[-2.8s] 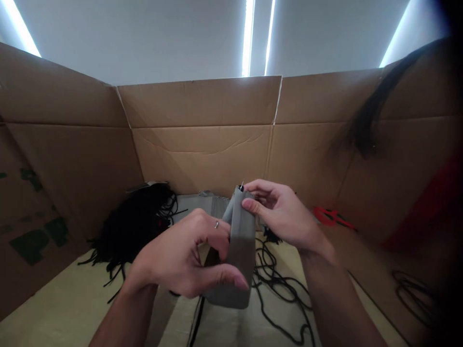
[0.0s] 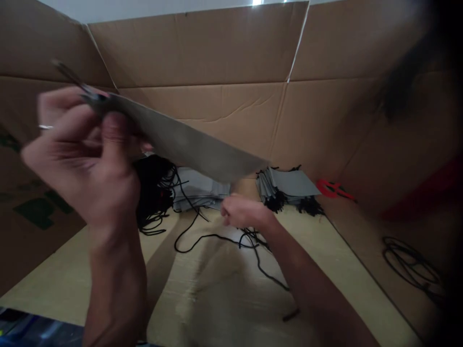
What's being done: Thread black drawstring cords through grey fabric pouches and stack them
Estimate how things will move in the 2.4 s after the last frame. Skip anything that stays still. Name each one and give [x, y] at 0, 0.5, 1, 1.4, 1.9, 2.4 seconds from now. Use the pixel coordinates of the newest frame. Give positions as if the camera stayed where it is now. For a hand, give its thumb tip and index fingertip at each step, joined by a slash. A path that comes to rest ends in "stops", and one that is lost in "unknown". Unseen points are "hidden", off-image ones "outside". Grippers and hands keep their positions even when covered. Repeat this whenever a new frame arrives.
grey INTEX fabric pouch: hidden hidden [220, 190] [244, 195] [256, 221] [262, 231]
black drawstring cord: [206, 236] [188, 250] [204, 222] [246, 172] [255, 157] [255, 158]
thin metal threading needle: hidden hidden [193, 135] [232, 154] [236, 156] [240, 159]
right hand: [215, 226]/[219, 222] [190, 226]/[194, 217] [222, 171]/[226, 175] [260, 164]/[263, 171] [268, 164]/[270, 164] [264, 166]/[270, 165]

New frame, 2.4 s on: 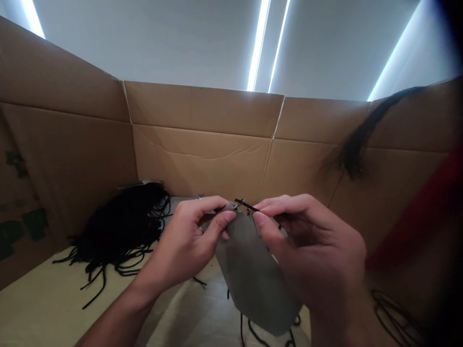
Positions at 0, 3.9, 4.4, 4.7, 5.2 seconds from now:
grey INTEX fabric pouch: [255, 275] [56, 283] [165, 208] [210, 208] [215, 208]
black drawstring cord: [250, 206] [137, 205] [139, 257] [190, 173] [208, 184]
thin metal threading needle: [237, 203] [200, 221] [240, 195] [208, 212] [214, 203]
left hand: [236, 211]/[241, 225] [63, 150]/[79, 134] [121, 156]/[128, 157] [183, 174]/[189, 175] [201, 184]/[203, 191]
right hand: [257, 214]/[262, 215] [212, 235]/[216, 235] [246, 219]/[245, 227] [256, 235]/[252, 243] [254, 231]/[252, 240]

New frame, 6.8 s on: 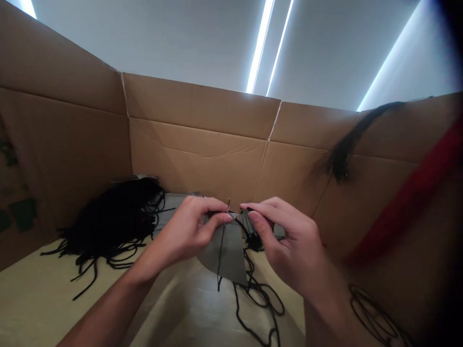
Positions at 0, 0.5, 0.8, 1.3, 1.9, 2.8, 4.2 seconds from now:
grey INTEX fabric pouch: [226, 251] [231, 255] [233, 256] [235, 257] [231, 238] [225, 238] [226, 224]
black drawstring cord: [242, 228] [248, 237] [250, 233] [258, 232] [248, 225] [239, 208] [236, 203]
thin metal threading needle: [223, 239] [226, 246] [226, 246] [227, 248] [239, 207] [241, 213] hidden
left hand: [232, 214]/[231, 227] [240, 222]/[237, 239] [240, 223]/[240, 239] [235, 218]/[244, 227] [231, 214]/[239, 222] [224, 201]/[225, 206] [219, 200]/[224, 202]
right hand: [252, 212]/[240, 211] [248, 215]/[234, 207] [248, 214]/[248, 207] [240, 215]/[229, 212] [238, 209]/[226, 207] [246, 214]/[236, 225] [249, 211]/[239, 220]

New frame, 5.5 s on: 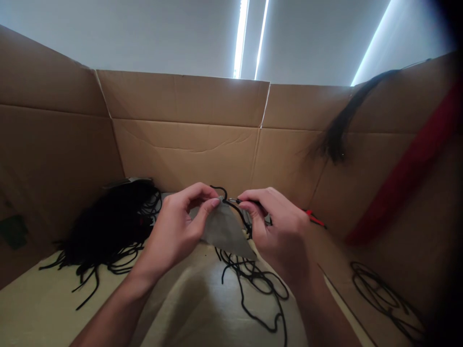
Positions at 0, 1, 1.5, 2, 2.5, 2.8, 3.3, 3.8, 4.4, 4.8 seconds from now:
grey INTEX fabric pouch: [224, 231] [224, 240] [214, 252] [206, 243] [179, 223] [178, 227] [180, 230] [245, 210] [230, 213] [238, 217]
black drawstring cord: [237, 210] [237, 221] [232, 225] [228, 219] [221, 215] [228, 213] [227, 209] [235, 173] [236, 192] [239, 205]
thin metal threading needle: [235, 201] [230, 207] [226, 212] [217, 211] hidden hidden hidden [234, 304] [237, 238] [239, 203]
left hand: [219, 199]/[220, 204] [221, 202]/[223, 212] [219, 205]/[218, 217] [215, 203]/[217, 215] [215, 203]/[216, 214] [221, 209]/[224, 221] [225, 209]/[228, 219] [263, 273]/[242, 278] [223, 205]/[228, 208] [215, 201]/[232, 200]
right hand: [245, 198]/[237, 205] [238, 208]/[229, 212] [231, 212]/[226, 213] [239, 212]/[236, 215] [244, 212]/[240, 221] [241, 216]/[232, 226] [236, 213]/[222, 212] [254, 194]/[253, 174] [234, 210]/[240, 195] [255, 207]/[254, 207]

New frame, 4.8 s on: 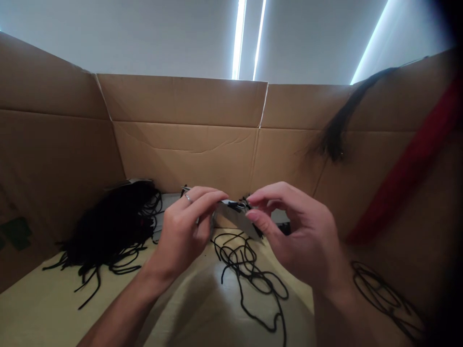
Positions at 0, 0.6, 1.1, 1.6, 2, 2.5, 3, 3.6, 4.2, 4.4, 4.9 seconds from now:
grey INTEX fabric pouch: [235, 217] [229, 215] [241, 242] [243, 242] [229, 232] [232, 247] [250, 272] [246, 282] [232, 283] [235, 281] [238, 254]
black drawstring cord: [236, 205] [238, 202] [251, 213] [250, 208] [244, 208] [245, 207] [244, 213] [254, 228] [254, 234] [254, 233] [243, 219]
thin metal threading needle: [236, 203] [236, 200] [243, 204] [247, 205] [244, 206] [241, 206] [240, 202] hidden hidden hidden [237, 208]
left hand: [212, 201]/[229, 201] [208, 202]/[228, 196] [225, 207]/[235, 207] [227, 208]/[235, 208] [221, 206]/[230, 203] [222, 207]/[231, 208] [233, 211]/[236, 218] [234, 220]/[247, 216] [233, 226]/[250, 219] [232, 225]/[255, 202] [222, 208]/[236, 211]
right hand: [251, 208]/[249, 207] [248, 204]/[250, 212] [249, 207]/[241, 204] [242, 211]/[244, 209] [240, 211]/[235, 209] [240, 206]/[248, 205] [243, 202]/[246, 197] [238, 204]/[243, 202] [248, 221]/[252, 217] [236, 214]/[241, 209] [244, 207]/[237, 211]

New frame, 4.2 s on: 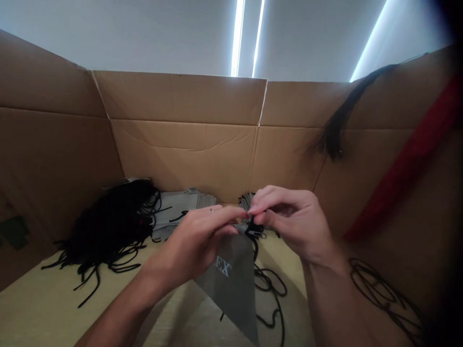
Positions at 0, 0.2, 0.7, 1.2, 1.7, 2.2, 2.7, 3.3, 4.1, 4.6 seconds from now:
grey INTEX fabric pouch: [230, 280] [234, 278] [236, 251] [223, 251] [200, 230] [230, 251] [233, 259] [236, 232] [256, 245] [223, 265]
black drawstring cord: [252, 231] [253, 230] [242, 217] [230, 203] [244, 189] [232, 201] [236, 202] [233, 196] [229, 216] [180, 209]
thin metal threading needle: hidden hidden [235, 205] [226, 193] [202, 182] [226, 194] [231, 201] [221, 191] [208, 177] [172, 160]
left hand: [232, 224]/[248, 216] [231, 222]/[253, 199] [221, 205]/[235, 209] [211, 197]/[222, 197] [193, 188]/[201, 189] [217, 200]/[226, 202] [220, 205]/[231, 209] [221, 213]/[236, 210] [210, 189]/[217, 193] [185, 179]/[192, 188]
right hand: [247, 218]/[250, 214] [235, 211]/[240, 207] [243, 204]/[235, 209] [234, 210]/[236, 209] [285, 191]/[274, 200] [244, 199]/[239, 217] [238, 202]/[235, 216] [238, 197]/[231, 202] unknown

